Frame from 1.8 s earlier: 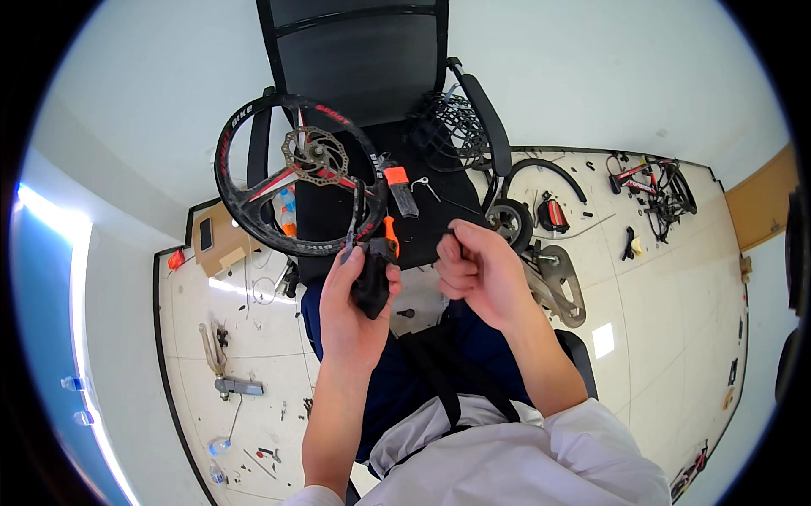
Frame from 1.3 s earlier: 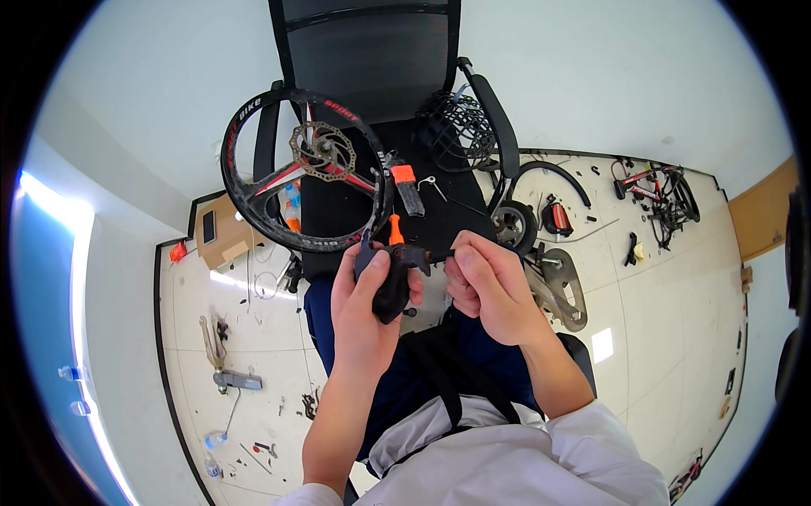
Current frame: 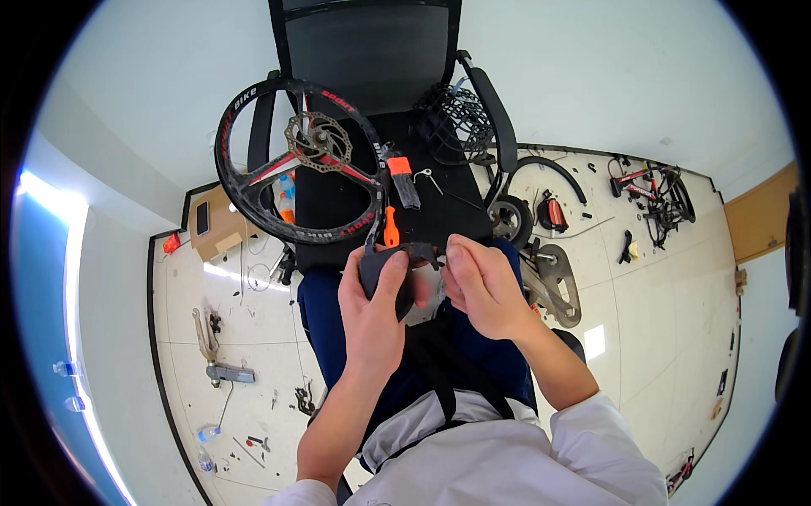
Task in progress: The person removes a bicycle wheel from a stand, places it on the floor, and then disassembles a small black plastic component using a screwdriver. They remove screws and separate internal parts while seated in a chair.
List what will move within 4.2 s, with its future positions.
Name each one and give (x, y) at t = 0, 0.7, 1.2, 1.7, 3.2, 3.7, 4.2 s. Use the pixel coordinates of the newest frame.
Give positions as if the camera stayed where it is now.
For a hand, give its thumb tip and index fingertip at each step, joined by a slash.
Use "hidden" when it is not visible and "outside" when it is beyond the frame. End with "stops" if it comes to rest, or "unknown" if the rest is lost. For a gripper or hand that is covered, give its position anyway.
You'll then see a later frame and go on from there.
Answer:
black brake lever and shifter assembly: (393, 272) (401, 284) (421, 303) (404, 290) (399, 284) (363, 289) (405, 335)
large black hex key: (441, 253) (428, 264) (435, 283) (443, 302) (414, 366) (439, 324) hidden
left hand: (402, 256)/(394, 249) (381, 242)/(407, 264) (422, 268)/(432, 295) (398, 254)/(403, 271) (382, 243)/(396, 258) (355, 266)/(352, 275) (406, 329)/(392, 313)
right hand: (447, 257)/(449, 275) (431, 276)/(446, 280) (460, 303)/(486, 289) (449, 303)/(469, 289) (420, 377)/(413, 338) (474, 328)/(447, 346) (436, 319)/(428, 354)

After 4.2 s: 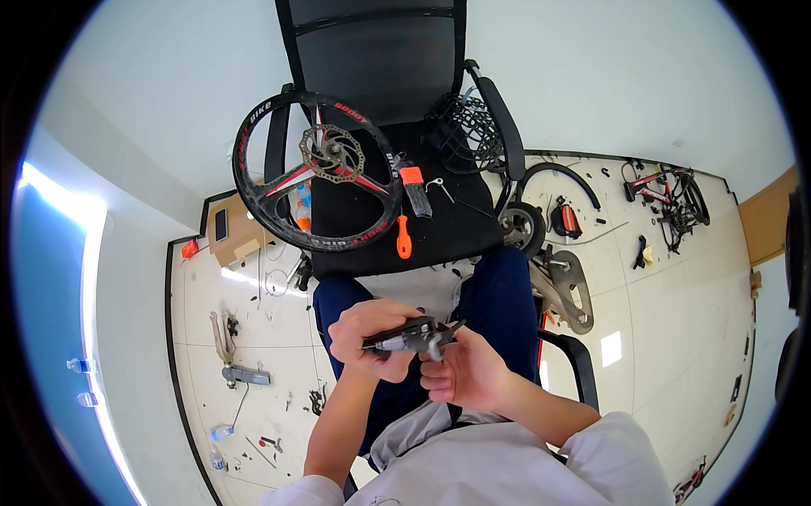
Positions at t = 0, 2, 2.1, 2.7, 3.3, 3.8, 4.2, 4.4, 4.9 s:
black brake lever and shifter assembly: (408, 338) (391, 282) (387, 287) (411, 295) (391, 289) (398, 284) (397, 282) (387, 283) (412, 296)
large black hex key: hidden (471, 316) (474, 322) (450, 286) (464, 244) (450, 258) (440, 314) (449, 316) (439, 283)
left hand: (409, 332)/(396, 317) (388, 260)/(389, 273) (397, 266)/(391, 277) (401, 266)/(415, 283) (380, 259)/(390, 273) (386, 258)/(398, 270) (384, 260)/(399, 273) (377, 259)/(386, 271) (401, 266)/(417, 283)
right hand: (442, 324)/(433, 357) (507, 271)/(484, 254) (501, 268)/(462, 284) (444, 286)/(459, 289) (483, 276)/(479, 259) (445, 277)/(443, 270) (448, 280)/(440, 262) (444, 284)/(432, 272) (448, 286)/(440, 280)

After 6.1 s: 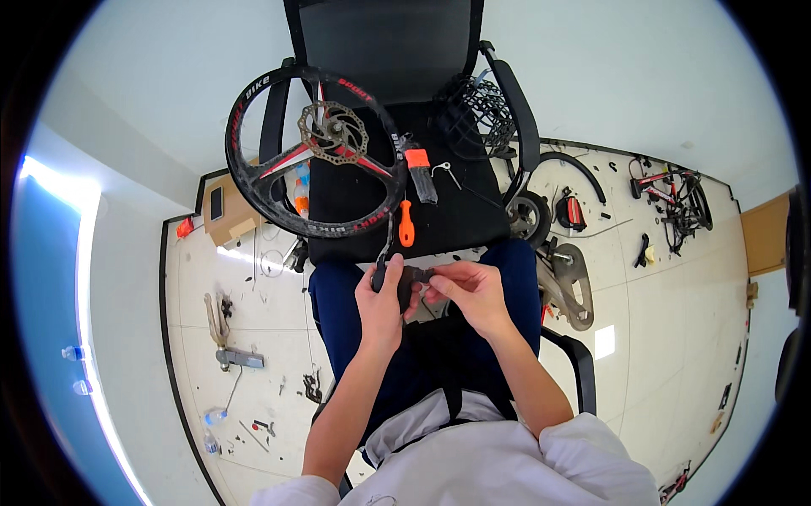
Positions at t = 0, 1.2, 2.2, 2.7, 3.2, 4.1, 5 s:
right hand: (435, 279)/(431, 271) (445, 268)/(437, 290) (443, 274)/(442, 289) (437, 283)/(442, 281) (435, 287)/(441, 276) (440, 279)/(436, 273) (434, 287)/(428, 271)

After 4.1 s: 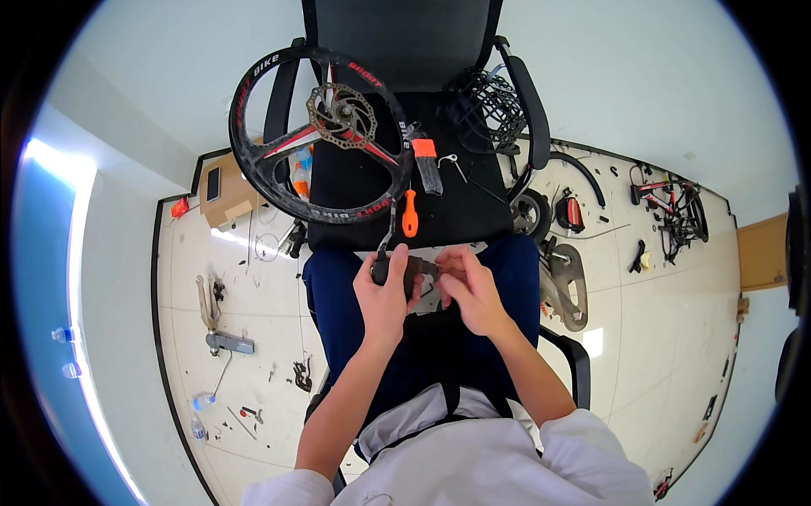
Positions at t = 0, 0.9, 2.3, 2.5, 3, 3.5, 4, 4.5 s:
small black bolt: hidden hidden hidden hidden hidden (434, 267) (450, 252) hidden
left hand: (403, 246)/(404, 264) (404, 245)/(405, 261) (413, 252)/(402, 266) (412, 250)/(405, 263) (410, 250)/(400, 265) (417, 257)/(398, 267) (406, 245)/(403, 262) (422, 261)/(403, 265)
right hand: (445, 272)/(441, 265) (438, 280)/(434, 263) (446, 260)/(429, 284) (444, 269)/(438, 281) (436, 281)/(441, 257) (446, 273)/(434, 265) (463, 264)/(454, 255) (431, 279)/(433, 267)

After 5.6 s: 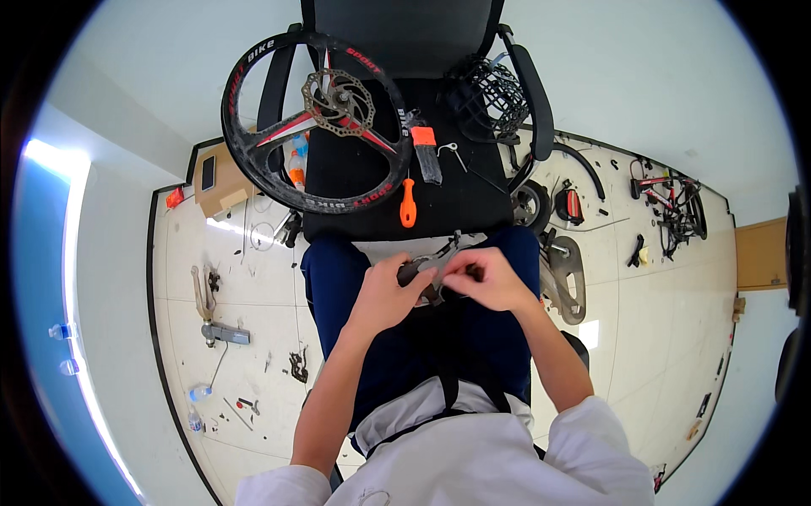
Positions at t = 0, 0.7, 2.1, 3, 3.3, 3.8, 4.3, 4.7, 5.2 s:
black brake lever and shifter assembly: (419, 272) (405, 247) (432, 199) (424, 232) (429, 218) (409, 184) (410, 176) (418, 176) (428, 177)
hex key set in orange holder: (426, 149) (426, 149) (426, 149) (426, 149) (425, 148) (434, 126) (427, 149) (437, 142) (454, 151)
left hand: (433, 273)/(414, 281) (413, 235)/(406, 246) (430, 188)/(430, 188) (425, 224)/(423, 220) (427, 208)/(428, 205) (414, 177)/(408, 171) (429, 171)/(414, 163) (431, 163)/(422, 169) (438, 166)/(430, 169)
right hand: (450, 280)/(448, 278) (467, 197)/(470, 198) (471, 194)/(472, 190) (468, 199)/(468, 197) (425, 121)/(430, 117) (442, 145)/(443, 135) (431, 176)/(429, 162) (443, 141)/(442, 126) (481, 158)/(485, 152)

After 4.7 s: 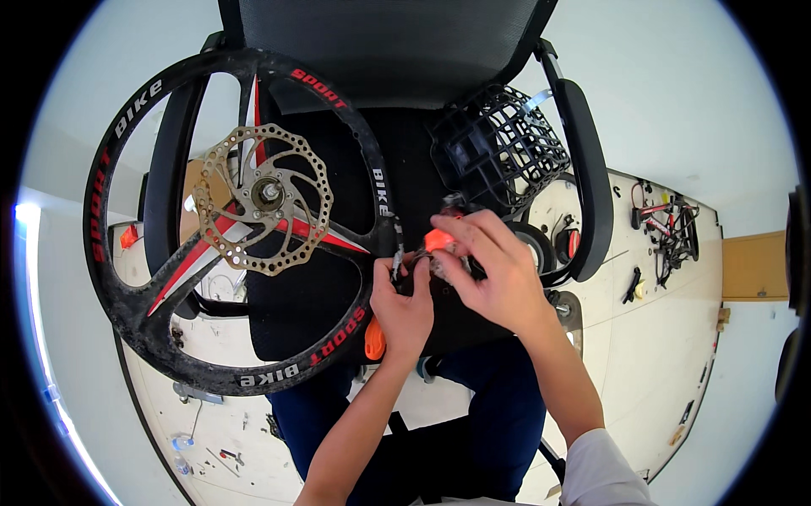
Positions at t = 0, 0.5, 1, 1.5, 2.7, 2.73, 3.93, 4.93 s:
black brake lever and shifter assembly: (405, 278) (420, 280) (413, 294) (410, 291) (416, 278) (415, 274) (409, 323) (429, 326)
hex key set in orange holder: (437, 243) (458, 240) (456, 253) (456, 253) (461, 237) (460, 235) (454, 242) (454, 242)
thin black hex key: (496, 276) (496, 276) (496, 276) (496, 276) (496, 276) (496, 276) hidden (466, 316)
left hand: (424, 260)/(410, 266) (434, 263)/(422, 267) (432, 278)/(420, 279) (429, 277)/(414, 287) (409, 265)/(404, 259) (406, 259)/(399, 254) (401, 309)/(397, 305) (437, 315)/(435, 295)
right hand: (450, 253)/(450, 231) (493, 244)/(500, 234) (490, 249)/(491, 246) (487, 253)/(492, 246) (495, 246)/(493, 232) (499, 244)/(496, 228) (487, 312)/(501, 315) (478, 315)/(474, 309)

